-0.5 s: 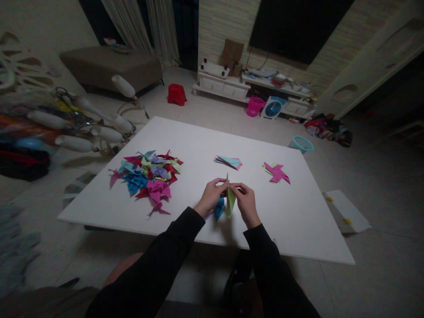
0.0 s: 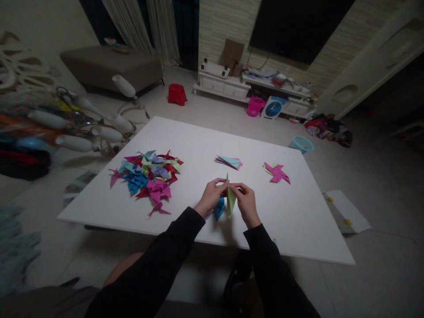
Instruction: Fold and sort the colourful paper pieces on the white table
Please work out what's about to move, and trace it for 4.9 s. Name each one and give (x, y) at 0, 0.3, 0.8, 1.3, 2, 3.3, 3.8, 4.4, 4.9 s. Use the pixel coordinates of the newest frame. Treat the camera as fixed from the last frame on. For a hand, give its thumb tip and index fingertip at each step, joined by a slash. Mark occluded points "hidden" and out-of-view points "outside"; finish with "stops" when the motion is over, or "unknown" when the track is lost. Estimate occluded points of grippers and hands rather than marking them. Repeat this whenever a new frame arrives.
light green paper airplane: (230, 196) (230, 197) (230, 196) (229, 195) (228, 193) (228, 198) (226, 193) (227, 193) (222, 191)
left hand: (232, 181)/(230, 183) (232, 181)/(230, 183) (232, 182)/(229, 183) (233, 182)/(229, 183) (232, 182)/(228, 182) (227, 187)/(228, 184) (229, 184)/(226, 182) (228, 184)/(223, 180) (219, 190)/(216, 182)
right hand: (230, 185)/(229, 187) (230, 185)/(229, 187) (230, 186)/(229, 186) (231, 185)/(229, 188) (229, 187)/(231, 185) (232, 186)/(232, 189) (230, 185)/(229, 187) (227, 189)/(230, 187) (226, 199)/(221, 200)

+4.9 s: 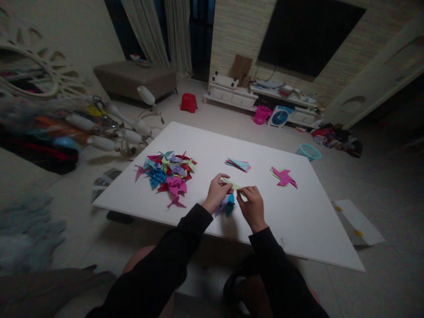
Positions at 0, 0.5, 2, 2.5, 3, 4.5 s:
light green paper airplane: (235, 187) (245, 166) (241, 164) stops
magenta paper crane: (181, 185) (181, 185) hidden (248, 202) (239, 202) (238, 200)
left hand: (233, 185)/(230, 179) (225, 181)/(227, 180) (225, 181)/(227, 179) (214, 198)/(220, 195) (219, 210)/(224, 196) (225, 199)/(225, 192)
right hand: (239, 194)/(234, 194) (248, 171)/(246, 171) unknown

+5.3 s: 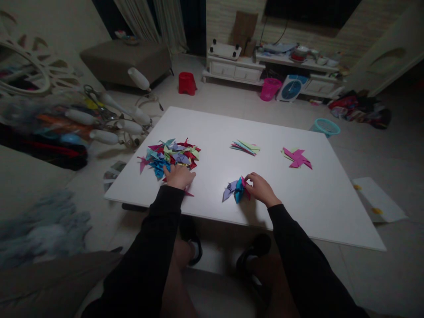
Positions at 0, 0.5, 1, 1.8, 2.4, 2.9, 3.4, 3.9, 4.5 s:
pink paper crane: (180, 176) (200, 171) (233, 176) (243, 178) (245, 174) (244, 175) (230, 173) (234, 175) (236, 176)
left hand: (194, 174)/(186, 172) (197, 164)/(200, 166) (231, 173)/(235, 170) (240, 173)/(244, 168) (235, 171)/(238, 167) (241, 173)/(242, 172) (226, 170)/(230, 165) (231, 172)/(234, 166) (231, 174)/(235, 169)
right hand: (245, 182)/(244, 183) (246, 180)/(245, 180) (245, 178)/(243, 176) (245, 175)/(245, 178) (249, 172)/(248, 175) (248, 173)/(247, 176) (252, 175)/(250, 175) (255, 175)/(253, 177) (256, 176)/(254, 177)

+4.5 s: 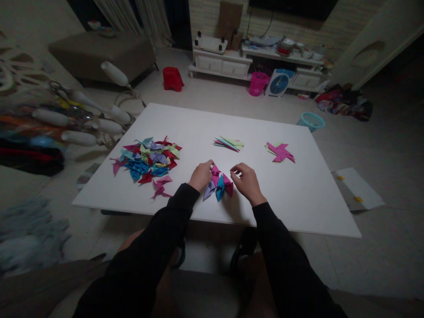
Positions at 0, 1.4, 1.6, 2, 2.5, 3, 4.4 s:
pink paper crane: (160, 188) (163, 189) (165, 190) (186, 184) (213, 176) (217, 179) (233, 170)
left hand: (210, 172)/(215, 167) (165, 189)/(167, 187) (164, 189)/(168, 187) (181, 180)/(185, 175) (204, 175)/(208, 170) (214, 176)/(215, 177) (211, 170)/(213, 169)
right hand: (233, 173)/(230, 174) (225, 177)/(223, 179) (225, 177)/(224, 179) (226, 177)/(223, 178) (221, 180)/(216, 176) (226, 174)/(222, 171) (239, 169)/(239, 172)

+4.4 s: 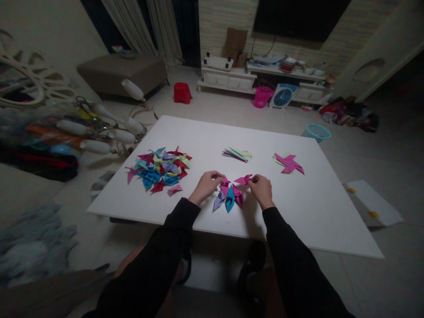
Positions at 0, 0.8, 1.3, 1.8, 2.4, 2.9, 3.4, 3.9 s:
pink paper crane: (244, 181) (235, 187) (237, 188) stops
small pink origami piece: (174, 190) (174, 190) (176, 191) (178, 193) (219, 180) (223, 182) (246, 181) (300, 205)
left hand: (223, 180)/(225, 180) (225, 185)/(226, 186) (185, 187)/(188, 184) (182, 193)/(182, 192) (220, 183)/(219, 175) (225, 186)/(228, 175) (226, 190)/(231, 177) (214, 186)/(215, 181)
right hand: (249, 180)/(249, 183) (240, 181)/(242, 183) (246, 182)/(245, 184) (246, 182)/(245, 184) (234, 182)/(233, 183) (228, 184)/(228, 185) (247, 181)/(249, 185) (300, 204)/(305, 207)

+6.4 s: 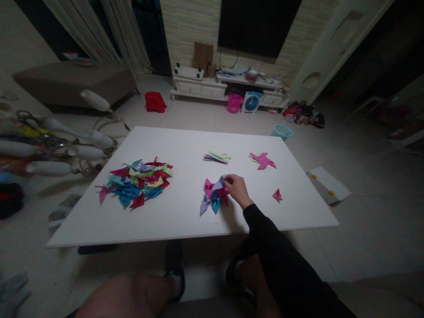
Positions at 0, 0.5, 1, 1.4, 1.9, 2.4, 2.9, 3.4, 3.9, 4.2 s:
small red origami piece: (164, 185) (164, 185) (164, 183) (170, 181) (186, 181) (203, 185) (209, 185) (215, 183) (287, 193) (285, 198)
right hand: (225, 181)/(223, 183) (190, 174)/(189, 173) (159, 186)/(163, 185) (169, 186)/(170, 186) (189, 189)/(189, 192) (206, 186)/(209, 188) (209, 189)/(211, 191) (221, 185)/(219, 188) (288, 194)/(290, 196) (287, 199)/(290, 200)

